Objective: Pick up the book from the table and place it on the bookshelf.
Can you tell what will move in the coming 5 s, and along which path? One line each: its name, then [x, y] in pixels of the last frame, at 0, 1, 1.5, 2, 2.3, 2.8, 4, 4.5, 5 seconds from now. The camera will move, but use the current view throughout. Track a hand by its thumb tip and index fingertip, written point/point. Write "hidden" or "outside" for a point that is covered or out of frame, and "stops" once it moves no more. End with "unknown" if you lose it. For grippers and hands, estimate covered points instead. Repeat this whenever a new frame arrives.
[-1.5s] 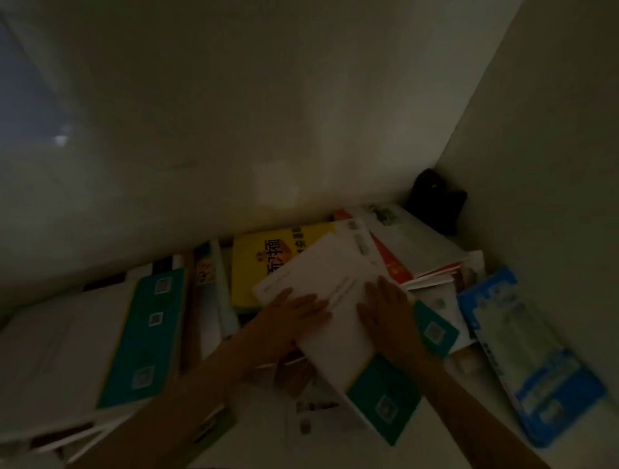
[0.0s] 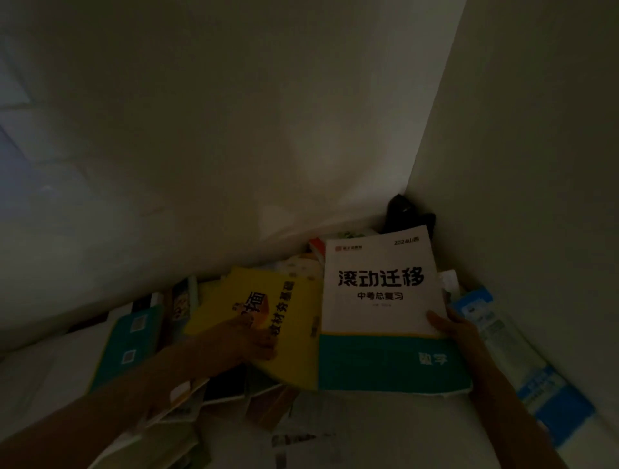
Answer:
white and teal math workbook: [385, 314] [369, 297] [396, 337] [340, 403] [330, 405] [374, 402] stops
yellow English workbook: [266, 319] [252, 290] [319, 324] [328, 324] [318, 331] [272, 281] stops
white and teal history workbook: [73, 372] [73, 372] [73, 372] [73, 372] [73, 372] outside [166, 276] [335, 315] [303, 327]
left hand: [270, 365]/[280, 330] [224, 222]/[218, 243] [296, 290]/[271, 296] [291, 315]/[271, 310] [231, 322]/[230, 312] [118, 427]/[123, 378] [93, 209]/[120, 193] unknown
right hand: [423, 311]/[425, 299] [400, 287]/[401, 272] [387, 316]/[385, 302] [355, 322]/[371, 297] [348, 312]/[362, 293] [187, 346]/[184, 340] [251, 288]/[247, 299] [362, 251]/[368, 257] [343, 275]/[367, 259]

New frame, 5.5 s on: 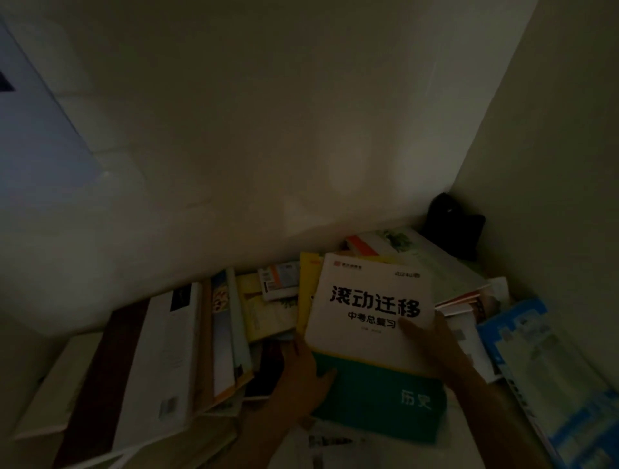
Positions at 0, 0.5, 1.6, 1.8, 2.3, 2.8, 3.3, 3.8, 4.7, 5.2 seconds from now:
yellow English workbook: [309, 280] [309, 280] [309, 280] [309, 280] [309, 280] [285, 263] outside hidden hidden hidden
white and teal history workbook: [375, 343] [371, 343] [371, 343] [371, 343] [371, 343] [345, 444] hidden hidden hidden hidden
dark brown textbook: [135, 372] [127, 374] [186, 315] [346, 307] [383, 337] [373, 347] hidden hidden hidden hidden
left hand: [336, 363]/[305, 325] [200, 371]/[159, 355] [169, 281]/[164, 260] [293, 289]/[291, 272] [346, 320]/[289, 317] [335, 326]/[303, 315] unknown
right hand: [396, 318]/[416, 307] [315, 325]/[323, 310] [332, 299]/[336, 291] [384, 280]/[371, 285] [398, 321]/[408, 320] [391, 319]/[406, 287] unknown

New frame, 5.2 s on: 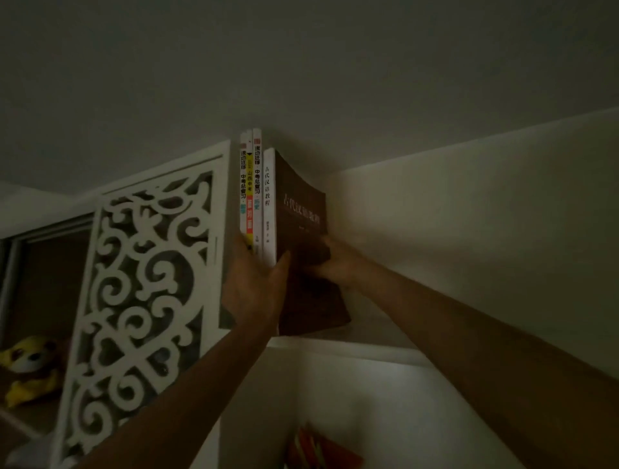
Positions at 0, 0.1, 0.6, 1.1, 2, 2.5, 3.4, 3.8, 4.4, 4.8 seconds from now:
white and teal math workbook: [243, 198] [229, 206] [221, 236] [221, 233] hidden hidden hidden hidden hidden hidden
yellow English workbook: [250, 208] [238, 215] [237, 231] [241, 232] hidden hidden hidden hidden hidden hidden
white and teal history workbook: [258, 208] [244, 215] [233, 239] [225, 243] hidden hidden hidden hidden hidden hidden
dark brown textbook: [300, 247] [283, 248] [275, 252] [275, 252] hidden hidden hidden hidden hidden hidden
left hand: [289, 249]/[249, 230] [271, 250]/[225, 233] [236, 302]/[218, 245] [247, 301]/[233, 259] unknown
right hand: [291, 269]/[302, 242] [282, 284]/[276, 247] [236, 269]/[243, 205] [250, 280]/[260, 234] unknown

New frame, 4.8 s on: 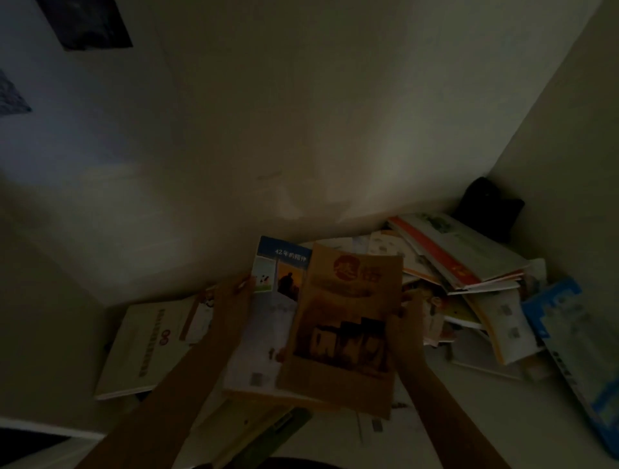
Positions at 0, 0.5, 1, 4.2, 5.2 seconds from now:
tan kraft-cover magazine: [343, 329] [405, 334] [313, 324] hidden [342, 367]
lavender magazine with blue and orange bands: [266, 324] [287, 315] [251, 281] hidden [282, 244]
white magazine with bird cover: [464, 247] [464, 247] [464, 247] [472, 260] [338, 293]
left hand: [255, 278]/[261, 269] [338, 251]/[331, 263] [235, 324]/[247, 337] unknown
right hand: [390, 316]/[396, 293] [426, 280]/[426, 276] [323, 260]/[325, 264] [429, 335]/[436, 306] [420, 289]/[438, 268]

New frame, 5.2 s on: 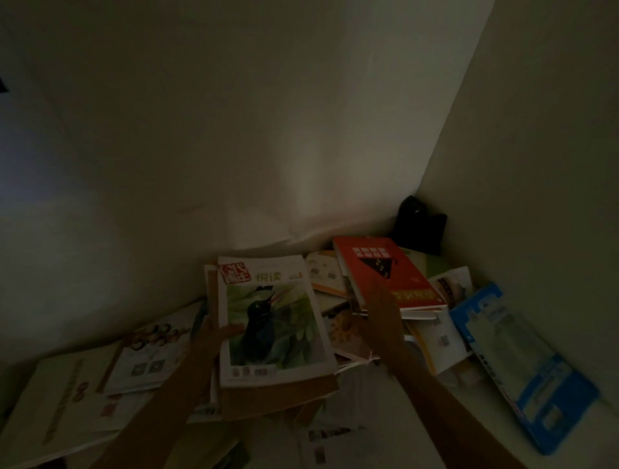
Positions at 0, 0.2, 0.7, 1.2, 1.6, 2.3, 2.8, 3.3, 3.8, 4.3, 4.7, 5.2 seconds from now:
tan kraft-cover magazine: [276, 398] [276, 399] [273, 401] [262, 399] [249, 402] hidden hidden hidden hidden hidden hidden hidden
white magazine with bird cover: [271, 321] [270, 322] [271, 322] [229, 352] [230, 355] [259, 233] [295, 249] [315, 248] hidden hidden hidden hidden
red magazine: [385, 273] [384, 272] [378, 284] [286, 319] [281, 316] [281, 321] [305, 324] [317, 324] [317, 324] [317, 324] [301, 390] [320, 395]
pale pink cartoon magazine: hidden hidden [384, 274] [384, 274] [384, 274] [381, 268] [418, 263] [470, 253] [449, 200] [332, 292] [310, 313] [314, 315]
left hand: [244, 327]/[236, 316] [244, 328]/[235, 315] [246, 320]/[238, 313] [222, 305]/[233, 308] [240, 319]/[236, 310] [260, 300]/[256, 288] [281, 311]/[264, 302] [407, 295]/[399, 271] [358, 175]/[363, 184] [247, 265]/[234, 263] [270, 298]/[254, 310] [283, 308]/[262, 300]
right hand: [352, 308]/[368, 285] [344, 303]/[370, 285] [369, 303]/[364, 292] [360, 311]/[360, 294] [314, 317]/[333, 306] [375, 299]/[376, 292] [393, 327]/[388, 302] [416, 289]/[401, 289] [393, 227]/[392, 212] [337, 297]/[327, 290] [314, 313]/[335, 294] [316, 292]/[317, 296]

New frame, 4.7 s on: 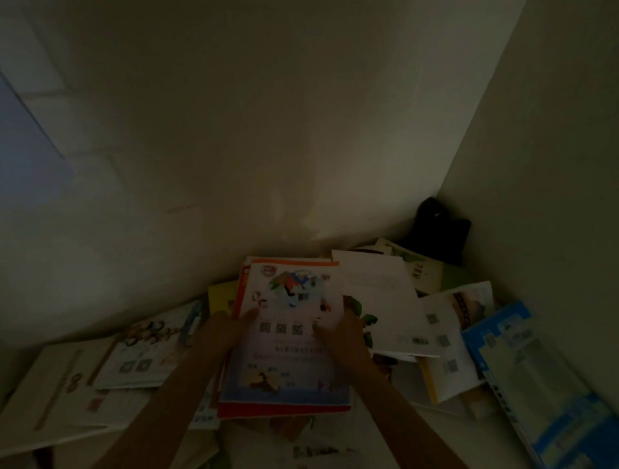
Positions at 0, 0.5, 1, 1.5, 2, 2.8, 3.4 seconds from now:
red magazine: [280, 409] [294, 422] hidden hidden hidden hidden hidden
left hand: [260, 305]/[245, 315] [265, 321]/[247, 308] outside unknown
right hand: [305, 324]/[333, 304] [308, 303]/[312, 305] outside unknown

